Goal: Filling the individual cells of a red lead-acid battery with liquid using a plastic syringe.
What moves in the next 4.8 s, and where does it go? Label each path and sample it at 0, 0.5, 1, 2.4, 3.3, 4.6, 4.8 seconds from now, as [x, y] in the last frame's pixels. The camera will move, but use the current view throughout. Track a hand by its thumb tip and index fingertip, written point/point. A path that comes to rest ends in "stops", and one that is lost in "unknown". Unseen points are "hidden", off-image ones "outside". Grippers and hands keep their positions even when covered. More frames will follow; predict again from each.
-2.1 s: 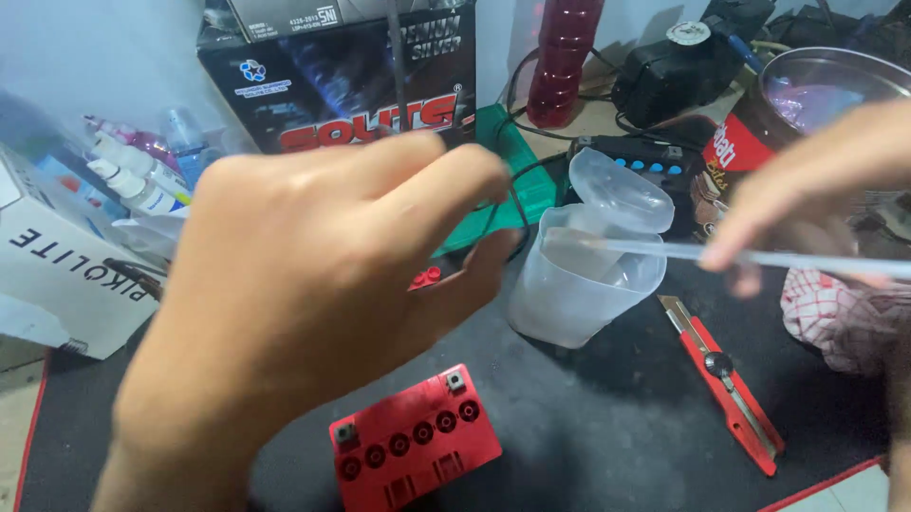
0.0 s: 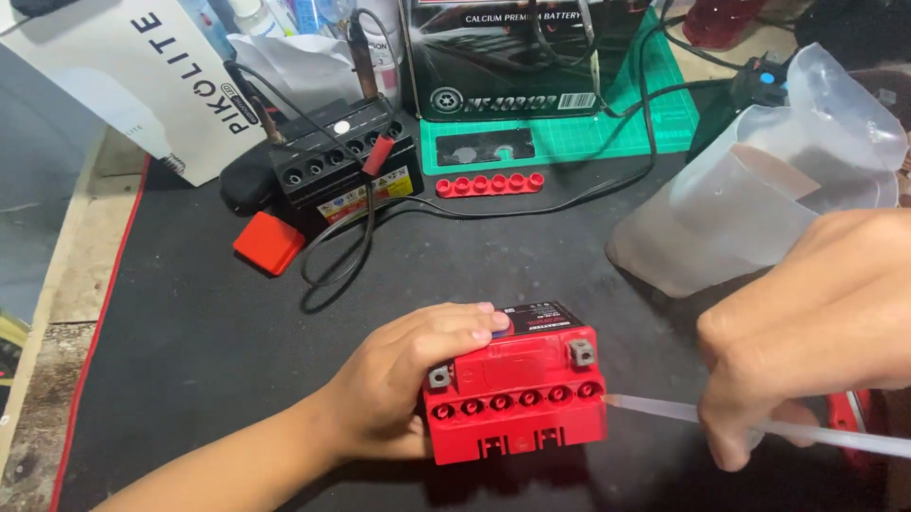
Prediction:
red lead-acid battery: [514, 387] [515, 386] [511, 368] [507, 346] stops
clear plastic syringe: hidden hidden hidden [615, 209] [606, 215] [623, 265] [621, 265]
left hand: [494, 431]/[483, 340] [496, 430]/[480, 333] [492, 432]/[474, 313] [495, 420]/[471, 295] stops

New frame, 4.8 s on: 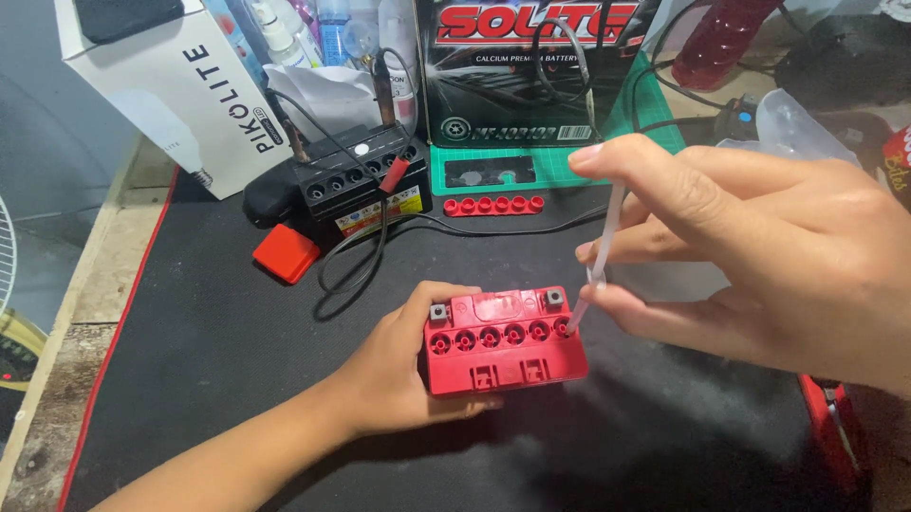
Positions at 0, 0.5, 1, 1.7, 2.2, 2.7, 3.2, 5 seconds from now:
red lead-acid battery: [505, 338] [505, 341] [506, 340] [506, 341] [507, 342] [506, 340] [507, 341] [491, 354]
clear plastic syringe: [602, 256] [600, 256] [599, 264] [598, 275] [595, 280] [593, 290] [586, 310] [854, 206]
left hand: [493, 412]/[475, 298] [493, 414]/[474, 299] [495, 414]/[477, 299] [495, 413]/[476, 298] [495, 414]/[477, 298] [494, 412]/[476, 297] [496, 412]/[478, 298] [487, 431]/[468, 307]
right hand: [591, 276]/[583, 171] [596, 268]/[586, 183] [604, 269]/[582, 198] [597, 275]/[597, 213] [597, 270]/[594, 215] [603, 289]/[598, 237] [599, 302]/[590, 255] outside/[902, 142]

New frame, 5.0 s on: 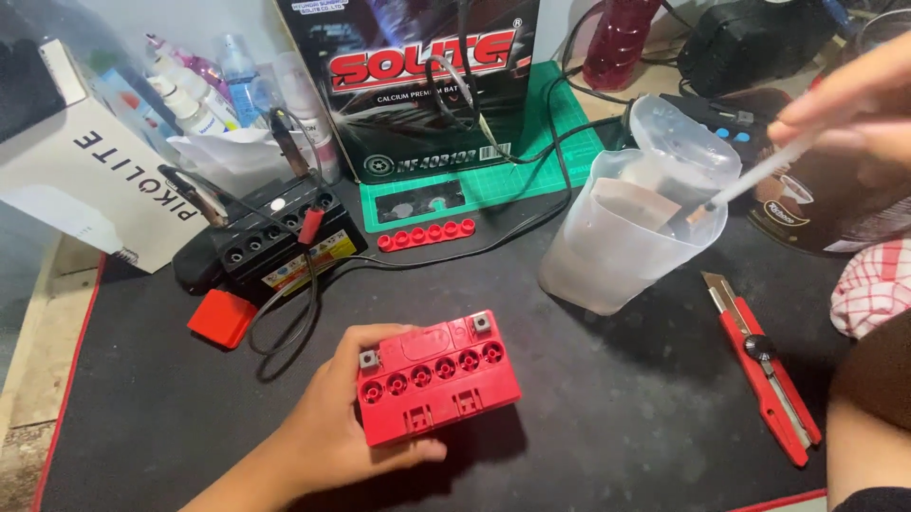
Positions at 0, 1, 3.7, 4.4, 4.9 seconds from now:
clear plastic syringe: [747, 181] [674, 188] [654, 165] [656, 148] [653, 145]
left hand: [440, 457]/[409, 335] [654, 350]/[671, 159] [632, 325]/[656, 187] [628, 312]/[654, 174] [625, 308]/[654, 171]
right hand: [808, 135]/[773, 118] [673, 169]/[682, 157] unknown

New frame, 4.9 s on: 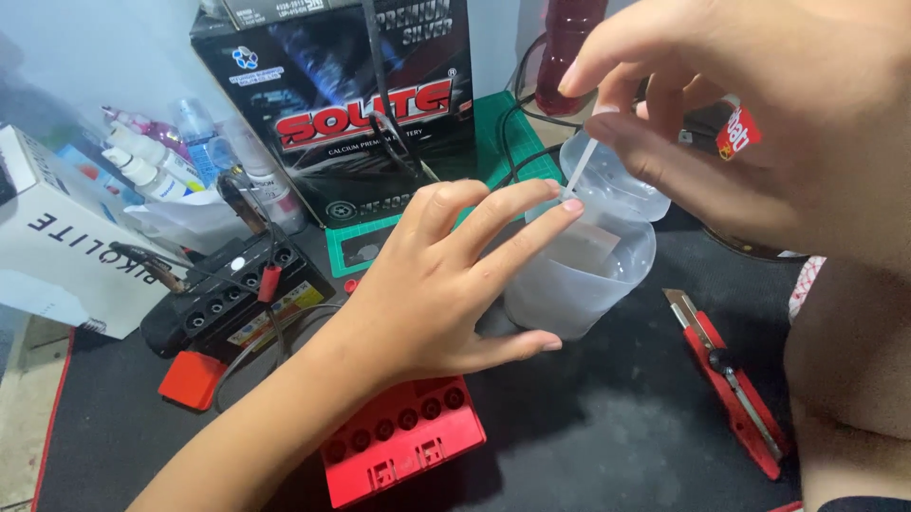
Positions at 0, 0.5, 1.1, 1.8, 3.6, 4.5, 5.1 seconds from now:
clear plastic syringe: [572, 182] [576, 182] [577, 177] [576, 178] hidden [611, 270] [661, 343]
left hand: [568, 339]/[572, 209] [564, 338]/[573, 211] [563, 338]/[571, 210] [561, 338]/[570, 211] [551, 341]/[536, 211] [535, 278]/[555, 261] [558, 284]/[568, 284]

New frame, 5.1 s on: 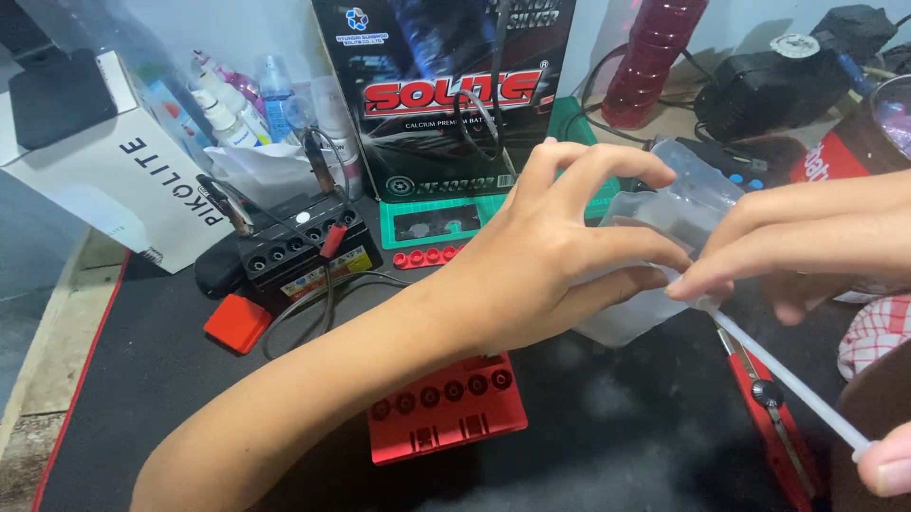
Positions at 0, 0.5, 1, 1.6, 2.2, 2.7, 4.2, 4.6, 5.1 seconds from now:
red lead-acid battery: [446, 405] [446, 405] [446, 405] [449, 407] [448, 403] [451, 398] [462, 389] stops
clear plastic syringe: [754, 348] [779, 285] [779, 301] [785, 306] [775, 267] [764, 220] [564, 315] stops
left hand: [667, 270]/[680, 270] [522, 304]/[536, 244] [386, 345]/[430, 351] [381, 367]/[460, 360] [388, 366]/[459, 355] [373, 322]/[458, 349] [384, 319]/[463, 344] stops
right hand: [820, 319]/[683, 266] [866, 307]/[776, 302] outside/[841, 336] [873, 365]/[841, 336] unknown

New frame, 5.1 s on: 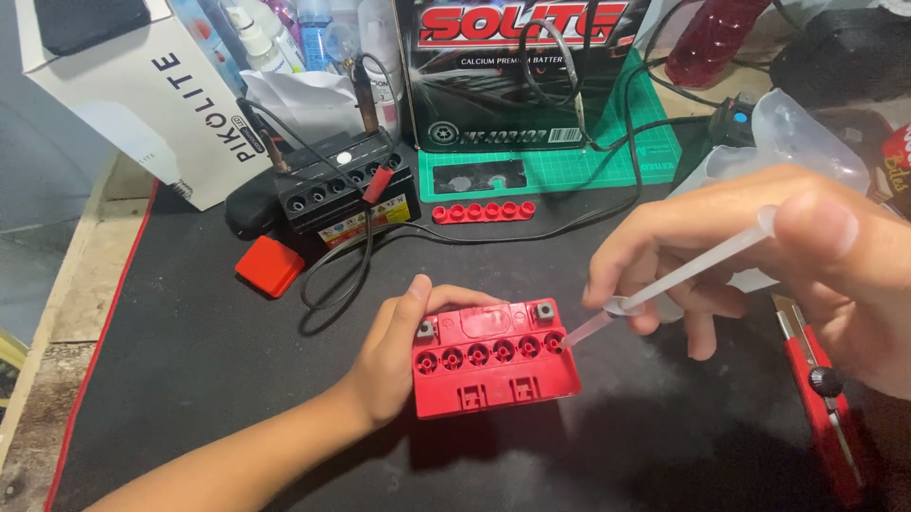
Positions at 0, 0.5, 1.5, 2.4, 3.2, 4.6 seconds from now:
clear plastic syringe: [665, 283] [669, 278] [631, 287] [619, 312] [613, 319] [596, 322]
right hand: [787, 194]/[604, 327] [803, 186]/[614, 324] [706, 211]/[576, 336] [685, 245]/[591, 342] [666, 265]/[580, 350] [637, 275]/[576, 338]

